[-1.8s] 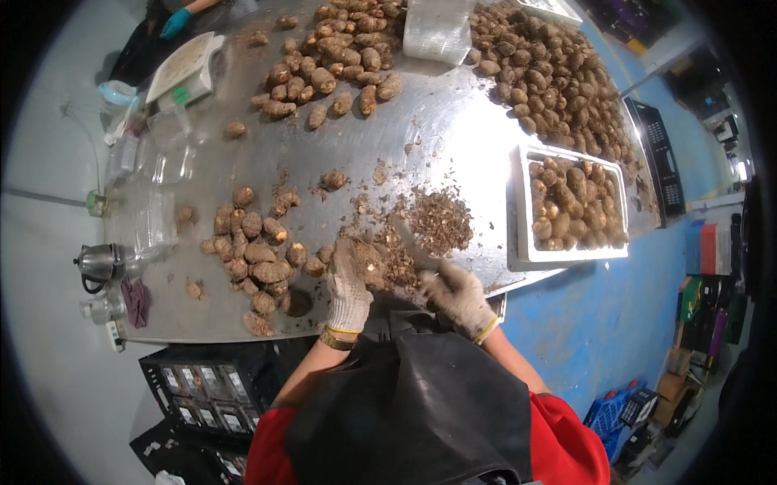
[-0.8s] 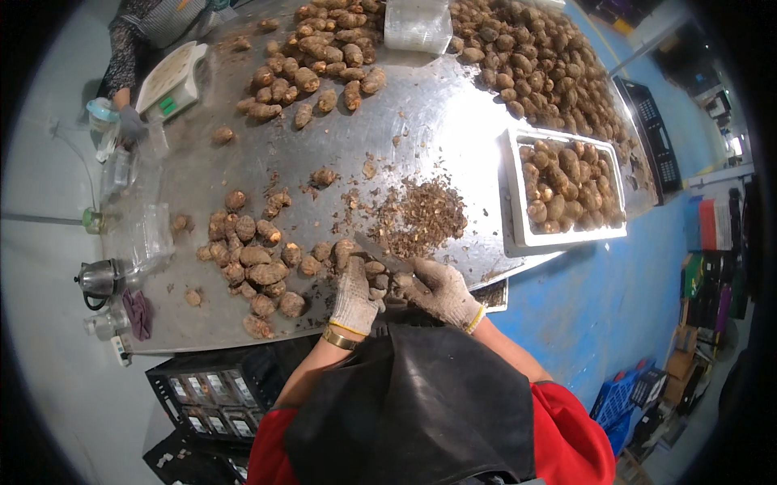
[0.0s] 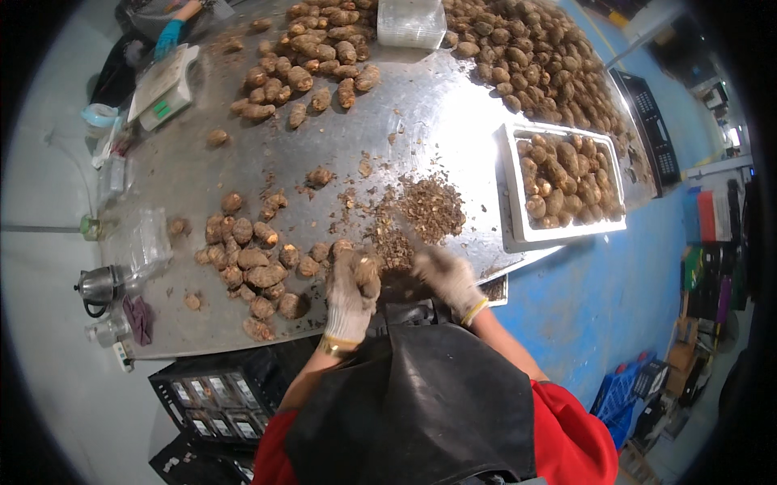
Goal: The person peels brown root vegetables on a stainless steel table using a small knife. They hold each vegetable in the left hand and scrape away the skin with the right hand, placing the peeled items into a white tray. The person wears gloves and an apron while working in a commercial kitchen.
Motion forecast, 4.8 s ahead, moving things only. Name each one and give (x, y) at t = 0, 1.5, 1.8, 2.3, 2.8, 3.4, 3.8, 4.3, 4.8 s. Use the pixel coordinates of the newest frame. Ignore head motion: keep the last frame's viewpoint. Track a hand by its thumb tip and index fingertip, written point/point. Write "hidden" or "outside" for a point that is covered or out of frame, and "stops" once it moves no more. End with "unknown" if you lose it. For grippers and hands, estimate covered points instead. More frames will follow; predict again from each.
small steel knife: (410, 235) (410, 229) (383, 238) (421, 224) (370, 236) (366, 243) (436, 231) (435, 242) (408, 243)
plump brown taro root: (365, 269) (367, 272) (369, 268) (368, 256) (368, 261) (364, 269) (343, 212) hidden hidden
knobbly brown taro root: (273, 204) (273, 204) (273, 204) (273, 204) (273, 204) (273, 204) (273, 204) (270, 181) (308, 211)
left hand: (344, 256)/(365, 254) (333, 256)/(358, 246) (355, 272)/(352, 247) (357, 243)/(366, 238) (355, 260)/(355, 244) (347, 260)/(338, 239) (330, 194)/(323, 193) (280, 177)/(265, 169) (317, 221)/(316, 203)
right hand: (416, 263)/(420, 260) (406, 275)/(410, 246) (400, 275)/(400, 242) (421, 267)/(425, 247) (391, 267)/(392, 232) (393, 274)/(388, 244) (444, 262)/(449, 239) (443, 270)/(445, 253) (422, 271)/(425, 246)

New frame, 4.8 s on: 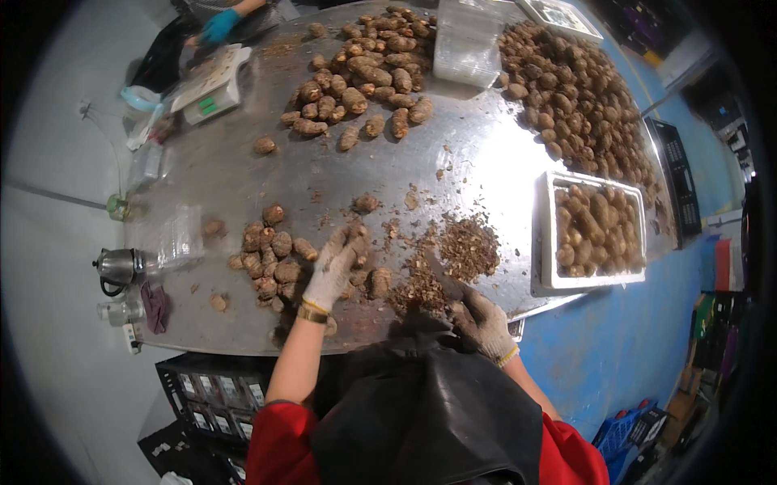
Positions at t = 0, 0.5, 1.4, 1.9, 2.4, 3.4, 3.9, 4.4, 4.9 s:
small steel knife: (444, 279) (438, 264) (410, 289) (464, 270) (436, 268) (407, 289) (417, 283) (408, 273) (437, 255)
knobbly brown taro root: (354, 238) (404, 274) (404, 284) (393, 290) (389, 290) (400, 306) (400, 303) (404, 303) (402, 288)
left hand: (361, 248)/(361, 229) (404, 277)/(408, 265) (397, 296)/(401, 272) (390, 298)/(393, 275) (370, 275)/(392, 269) (388, 302)/(380, 286) (387, 288)/(388, 279) (388, 295)/(398, 279) (372, 272)/(385, 268)
right hand: (455, 307)/(460, 283) (451, 295)/(454, 272) (438, 317)/(424, 311) (485, 292)/(469, 290) (452, 300)/(444, 290) (431, 319)/(429, 303) (439, 309)/(441, 302) (424, 310)/(430, 286) (436, 295)/(438, 279)

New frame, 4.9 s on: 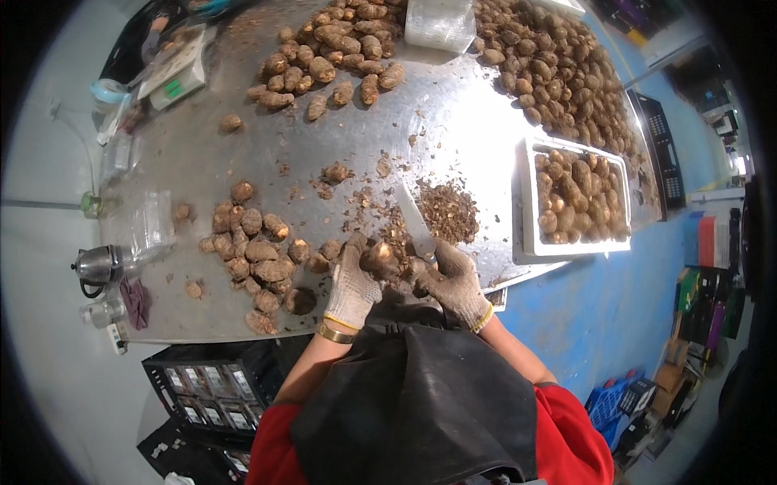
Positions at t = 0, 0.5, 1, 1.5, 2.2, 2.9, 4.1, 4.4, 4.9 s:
small steel knife: (415, 223) (444, 228) (437, 237) (414, 249) (388, 267) (409, 250) (409, 247) (377, 277) (375, 273)
knobbly brown taro root: (380, 259) (284, 103) hidden hidden hidden hidden hidden hidden hidden
long brown taro root: hidden (354, 253) (358, 251) (371, 263) (366, 272) (369, 264) (372, 267) (368, 258) (366, 251)
left hand: (349, 244)/(362, 239) (282, 132)/(301, 126) (366, 252)/(344, 239) (341, 259)/(359, 237) (353, 264)/(347, 244) (341, 253)/(350, 237) (355, 253)/(362, 245) (356, 260)/(354, 243) (326, 251)/(346, 238)
right hand: (416, 265)/(417, 248) (432, 275)/(440, 263) (431, 278)/(440, 275) (420, 286)/(428, 271) (413, 291)/(415, 286) (420, 285)/(420, 274) (414, 288)/(420, 278) (406, 306)/(399, 300) (402, 306)/(397, 299)

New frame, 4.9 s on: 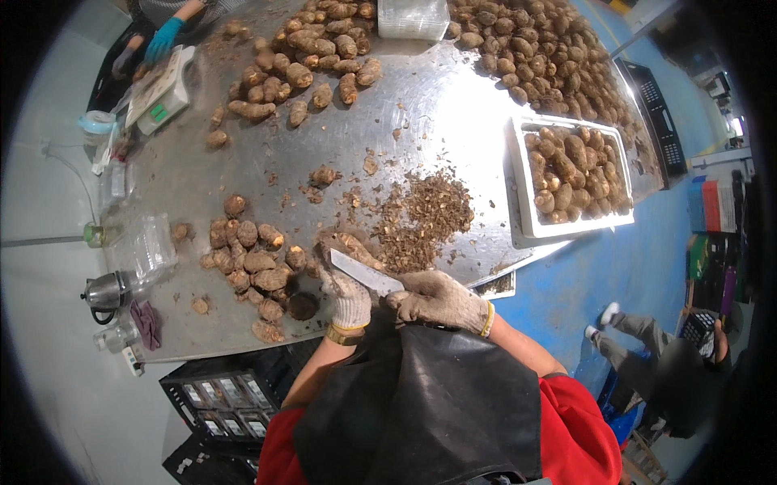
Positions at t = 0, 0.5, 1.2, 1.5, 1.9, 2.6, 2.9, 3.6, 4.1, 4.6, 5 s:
small steel knife: (367, 274) (394, 245) (360, 272) (356, 271) (404, 237) (411, 211) (433, 205) (467, 206) (460, 219) (429, 224) (400, 226)
long brown taro root: (356, 252) (344, 252) (347, 246) (343, 249) (328, 249) (383, 266) (383, 268) (379, 234) (324, 166) (279, 111) (279, 111)
small rough taro root: (323, 177) (323, 177) (323, 177) (323, 177) (323, 177) (323, 177) (323, 177) (323, 177) (319, 167) (333, 208) (338, 238)
left hand: (318, 257)/(337, 241) (313, 253)/(306, 235) (316, 251)/(319, 234) (333, 254)/(342, 238) (290, 253)/(302, 231) (356, 254)/(362, 237) (355, 265)/(367, 255) (353, 214)/(380, 228) (340, 179)/(330, 157) (324, 204)/(332, 193) (313, 224)/(343, 223)
right hand: (397, 304)/(393, 297) (412, 281)/(405, 279) (390, 302)/(385, 299) (386, 306)/(375, 299) (421, 275)/(406, 268) (417, 256)/(403, 254) (418, 245)/(415, 239) (448, 236)/(444, 222) (451, 254)/(445, 246) (424, 267)/(421, 259) (408, 270)/(408, 260)

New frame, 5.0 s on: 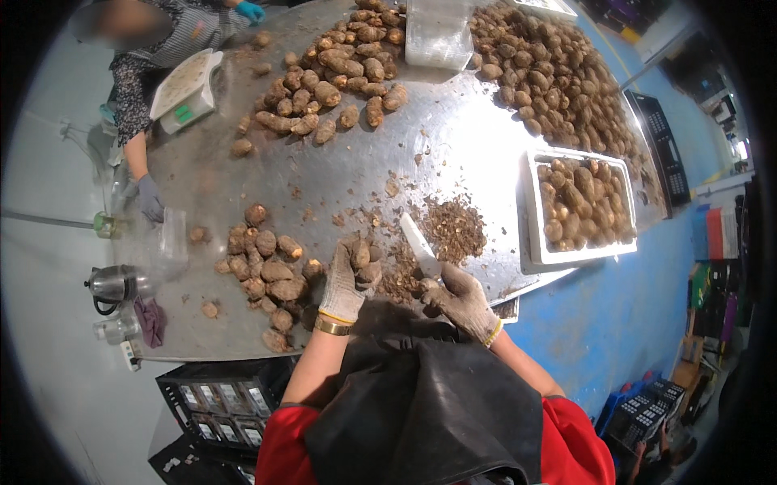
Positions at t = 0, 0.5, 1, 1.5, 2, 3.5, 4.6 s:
small steel knife: (420, 246) (376, 279) (429, 247) (385, 234) (429, 249) (421, 259) (406, 257)
small rough taro root: (359, 253) (373, 263) (368, 271) (329, 193) (302, 135) hidden hidden
round brown taro root: hidden hidden hidden (332, 281) (332, 281) (373, 274) (355, 275)
left hand: (335, 239)/(365, 240) (348, 257)/(367, 248) (339, 256)/(361, 249) (384, 283)/(384, 263) (287, 143)/(302, 143) (385, 283)/(379, 266) (360, 289)/(358, 262)
right hand: (425, 288)/(425, 280) (404, 307)/(395, 307) (439, 275)/(431, 270) (396, 266)/(407, 247) (433, 273)/(443, 264) (427, 288)/(426, 277) (419, 285)/(416, 272)

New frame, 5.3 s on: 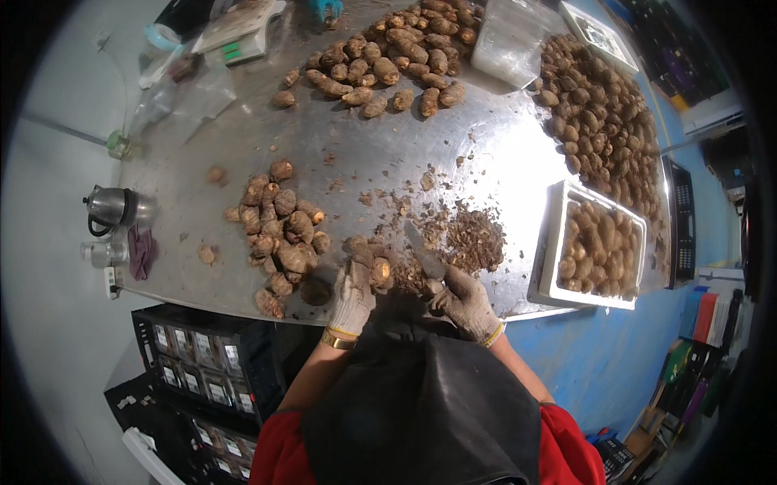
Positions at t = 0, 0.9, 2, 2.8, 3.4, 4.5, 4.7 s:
small steel knife: (424, 252) hidden (426, 238) (439, 243) (438, 260) (406, 261) (404, 261)
round brown taro root: (380, 273) (418, 249) (363, 267) (391, 273) (358, 150) hidden hidden
small taro root with pale cut spot: (321, 241) (321, 241) (321, 241) (321, 241) hidden (384, 277) (389, 284)
left hand: (374, 269)/(371, 248) (418, 254)/(411, 228) (370, 257)/(377, 245) (367, 254)/(385, 246) (360, 179)/(362, 168) (356, 240)/(378, 241) (374, 249)/(383, 248)
right hand: (430, 287)/(430, 278) (451, 265)/(447, 263) (444, 260)/(439, 247) (445, 272)/(442, 270) (445, 289)/(444, 285) (423, 292)/(429, 283) (423, 290)/(426, 278)

